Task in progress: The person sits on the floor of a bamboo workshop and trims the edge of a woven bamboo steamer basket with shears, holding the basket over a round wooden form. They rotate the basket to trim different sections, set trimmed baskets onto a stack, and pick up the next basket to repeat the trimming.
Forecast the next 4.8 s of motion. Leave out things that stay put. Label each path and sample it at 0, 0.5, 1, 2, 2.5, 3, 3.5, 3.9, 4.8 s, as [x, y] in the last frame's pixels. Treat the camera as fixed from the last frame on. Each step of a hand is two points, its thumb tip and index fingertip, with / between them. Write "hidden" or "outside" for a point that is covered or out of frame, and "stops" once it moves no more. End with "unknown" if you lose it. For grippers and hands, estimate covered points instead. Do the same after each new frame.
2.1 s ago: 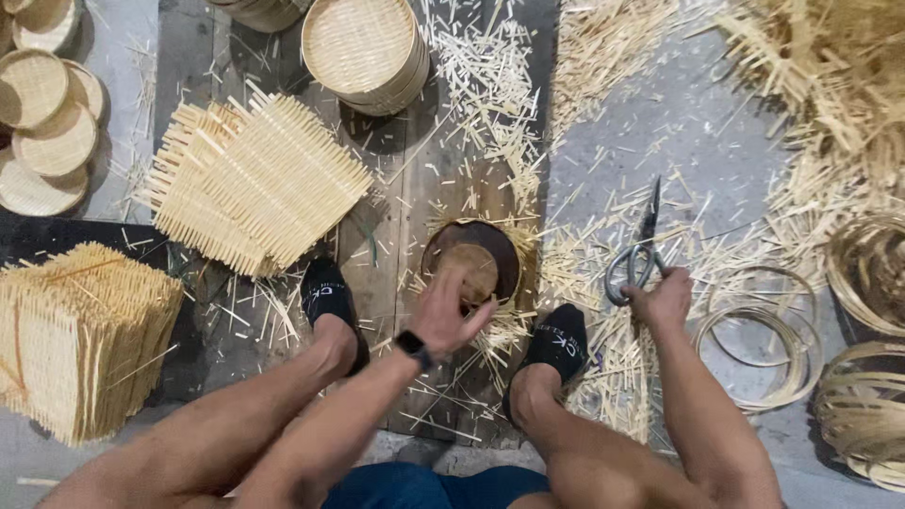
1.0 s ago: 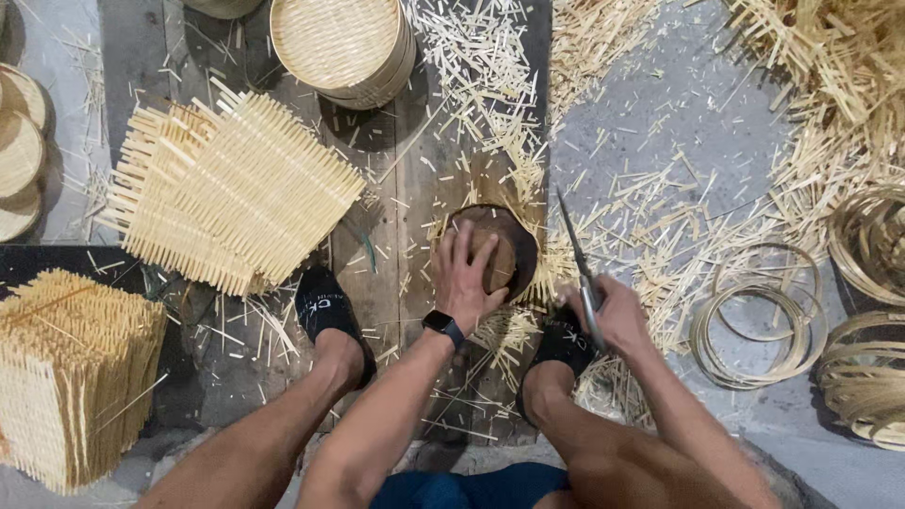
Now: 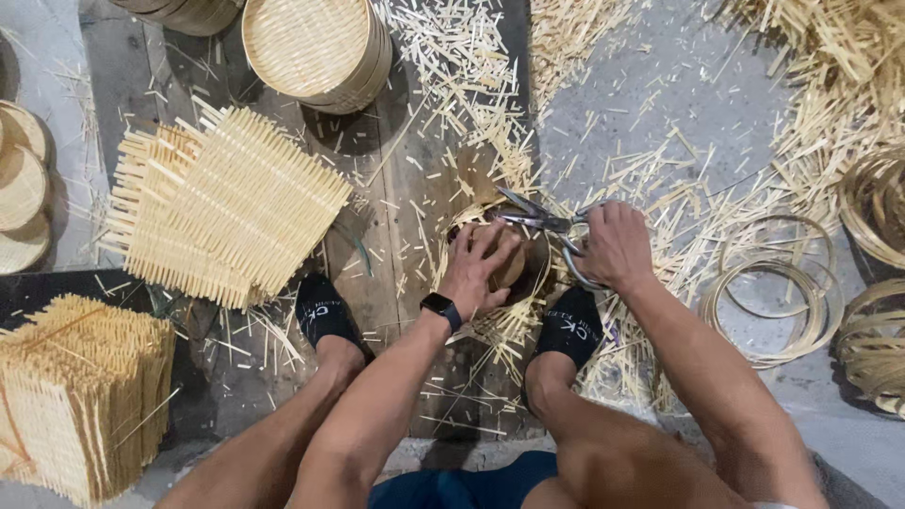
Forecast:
large metal shears: [554, 225] [561, 226] [562, 227] [560, 228] [558, 229] [565, 232] [573, 231] [596, 227] [655, 202]
bunch of woven bamboo offcuts: hidden hidden hidden hidden [531, 200] [536, 211] [575, 234] [585, 216] [642, 180]
left hand: [505, 292]/[516, 233] [508, 284]/[499, 224] [509, 289]/[486, 217] [507, 297]/[508, 226] [516, 291]/[510, 226] [515, 288]/[503, 224] [499, 295]/[509, 230] [484, 303]/[513, 242] [475, 199]/[467, 195]
right hand: [585, 241]/[604, 227] [594, 232]/[603, 223] [594, 234]/[603, 224] [582, 250]/[596, 224] [572, 247]/[597, 220] [585, 238]/[603, 235] [586, 238]/[609, 231] [599, 240]/[622, 241] [542, 253]/[547, 254]

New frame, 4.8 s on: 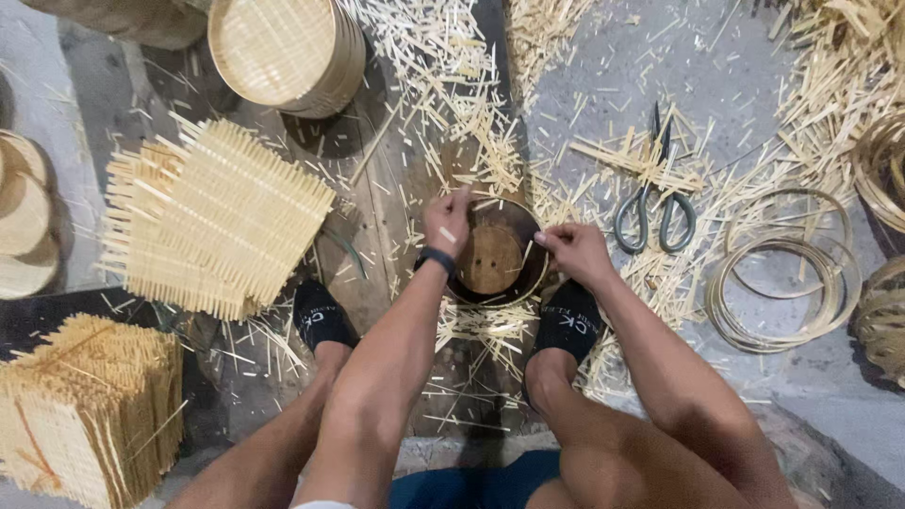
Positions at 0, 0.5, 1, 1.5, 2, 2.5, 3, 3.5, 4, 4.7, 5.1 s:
round dark wooden form: [493, 252] [491, 251] [488, 243] [523, 246] [559, 287] [544, 291] [554, 294] [500, 234] [494, 225] [469, 226] hidden
round woven bamboo basket: [493, 252] [490, 252] [486, 245] [504, 222] [440, 218] [321, 36] [266, 17] stops
woven bamboo mat: [247, 208] [247, 208] [247, 208] [247, 208] [247, 208] [247, 208] [247, 208] [247, 208] [221, 183] [192, 184] [430, 201]
left hand: [466, 190]/[458, 186] [447, 249]/[437, 244] [463, 271]/[470, 271] [477, 251]/[475, 223] [481, 242]/[459, 220] [346, 126]/[354, 112] [312, 91]/[320, 83] [336, 181]/[276, 125] [272, 237]/[259, 214] [175, 224]/[173, 214] [424, 268]/[450, 249]
right hand: [539, 241]/[545, 242] [541, 250]/[543, 254] [529, 266]/[532, 270] [506, 267]/[525, 228] [596, 300]/[569, 283] [576, 305]/[560, 269] [587, 304]/[566, 282] [532, 238]/[515, 234] [539, 246]/[527, 241] [525, 267]/[514, 265] [556, 216]/[532, 222]

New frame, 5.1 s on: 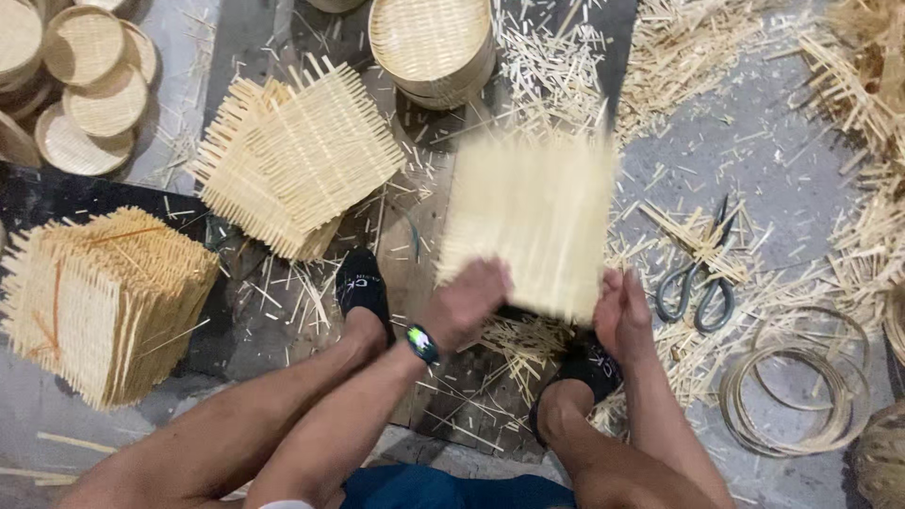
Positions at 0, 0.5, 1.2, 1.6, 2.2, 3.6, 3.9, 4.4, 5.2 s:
woven bamboo mat: [527, 226] [524, 264] stops
thin bamboo ring: hidden hidden [780, 419] [817, 410] [624, 309] [558, 261] [539, 254] [523, 262] [527, 261]
left hand: [483, 283]/[514, 274] [477, 264]/[466, 251] [406, 249]/[383, 224] [411, 228]/[390, 204] [544, 223]/[566, 247] [483, 189]/[474, 217] [472, 194]/[479, 203] [473, 248]/[469, 239] [482, 241]/[477, 234]
right hand: [613, 277]/[587, 275] [569, 286]/[576, 282] [719, 417]/[739, 419] [787, 416]/[794, 415] [789, 283]/[727, 289] [667, 223]/[646, 256] [629, 245]/[631, 236] [581, 270]/[588, 257] [582, 264]/[590, 256]

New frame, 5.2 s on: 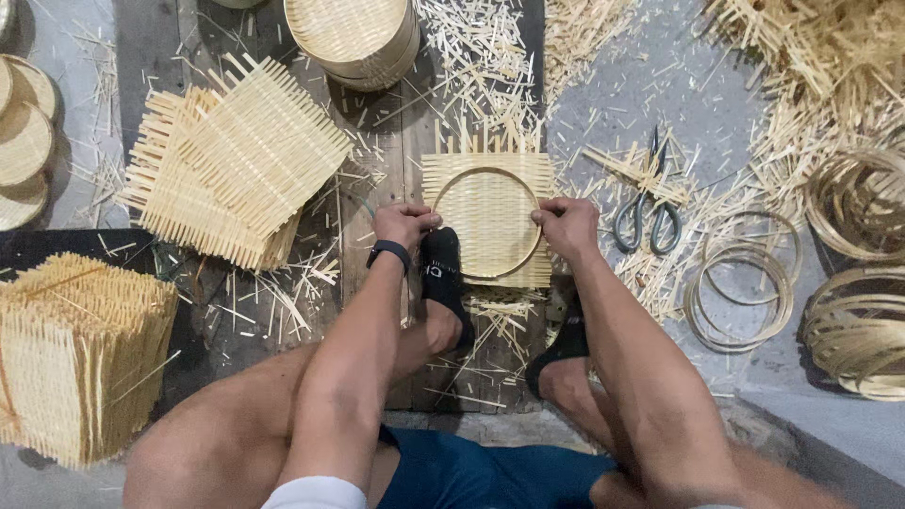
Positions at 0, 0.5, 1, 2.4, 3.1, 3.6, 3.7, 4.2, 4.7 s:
large metal shears: [651, 195] [651, 195] [651, 195] [651, 195] [623, 271] [540, 239] [552, 238] [596, 269] [556, 247]
bunch of woven bamboo offcuts: [641, 174] [641, 174] [641, 174] [641, 174] [657, 125] [633, 117] stops
left hand: [440, 211]/[433, 205] [435, 222]/[426, 214] [490, 187]/[489, 180] [473, 284]/[491, 270] [506, 233]/[474, 182] [513, 251]/[463, 200] [517, 246]/[467, 192] [531, 235]/[461, 208] [525, 243]/[461, 210]
right hand: [538, 213]/[543, 204] [530, 223]/[539, 213] [459, 295]/[462, 244] [637, 235]/[654, 232] [603, 286]/[615, 303] [521, 258]/[537, 282] [532, 256]/[547, 281] [592, 294]/[626, 278] [544, 251]/[550, 278]

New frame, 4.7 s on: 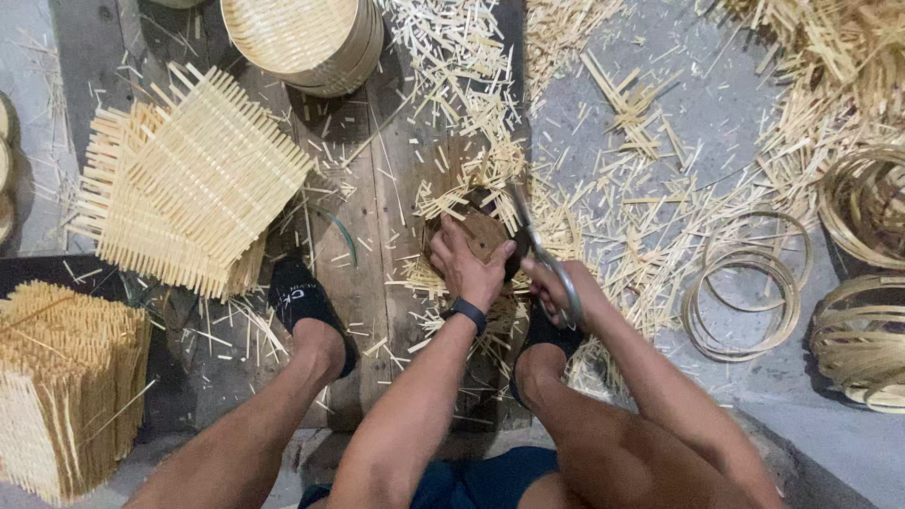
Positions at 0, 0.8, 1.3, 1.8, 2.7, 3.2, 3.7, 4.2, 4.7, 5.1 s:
large metal shears: [542, 257] [564, 241] [568, 232] [562, 223] [551, 222] [551, 224] [558, 227] [551, 222] [543, 220] [551, 223]
round dark wooden form: [474, 236] [488, 243] [487, 247] [485, 247] [481, 254] [481, 244] [473, 246] [473, 245] [472, 246] [463, 244]
woven bamboo mat: [474, 236] [488, 243] [487, 247] [485, 247] [481, 254] [481, 244] [473, 246] [473, 245] [472, 246] [463, 244]
bunch of woven bamboo offcuts: hidden hidden hidden hidden [547, 238] [544, 248] [538, 228] [525, 235] [536, 237] [524, 216]
left hand: [512, 248]/[441, 216] [521, 273]/[480, 214] [506, 287]/[493, 217] [515, 276]/[494, 213] [469, 300]/[516, 245] [503, 273]/[487, 211] [498, 283]/[481, 209] [494, 286]/[494, 218] [500, 281]/[483, 211] [487, 288]/[491, 215]
right hand: [530, 260]/[538, 287] [587, 263]/[605, 254] [584, 245]/[607, 237] [581, 236]/[597, 216] [577, 243]/[593, 232] [573, 241]/[594, 229] [577, 233]/[594, 226] [568, 249]/[594, 225] [558, 241]/[586, 220] [567, 238]/[587, 221]

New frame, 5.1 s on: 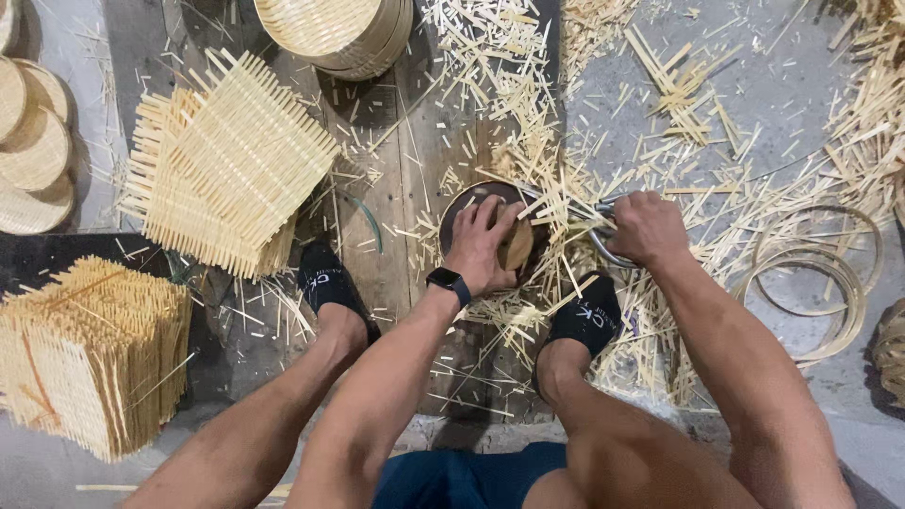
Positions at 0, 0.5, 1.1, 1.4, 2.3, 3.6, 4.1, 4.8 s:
large metal shears: [587, 213] [595, 211] [579, 208] [587, 212] [728, 239] [703, 187] stops
round dark wooden form: [492, 233] [493, 235] [496, 238] [498, 237] [496, 245] [518, 240] [516, 236] [537, 249]
woven bamboo mat: [492, 233] [493, 235] [496, 238] [498, 237] [496, 245] [518, 240] [516, 236] [524, 214]
bunch of woven bamboo offcuts: [559, 205] [569, 204] [557, 196] [562, 203] [676, 108] hidden hidden hidden
left hand: [515, 280]/[522, 204] [524, 274]/[511, 199] [517, 291]/[533, 221] [500, 294]/[535, 229] [479, 213]/[452, 191] [476, 228]/[466, 224] [486, 259]/[488, 254] [505, 227]/[508, 197]
right hand: [604, 230]/[626, 212] [600, 228]/[632, 209] [593, 228]/[629, 216] [600, 225]/[631, 219] [689, 237]/[706, 237] [569, 235]/[569, 236] [566, 250]/[562, 251] [527, 234]/[555, 205]

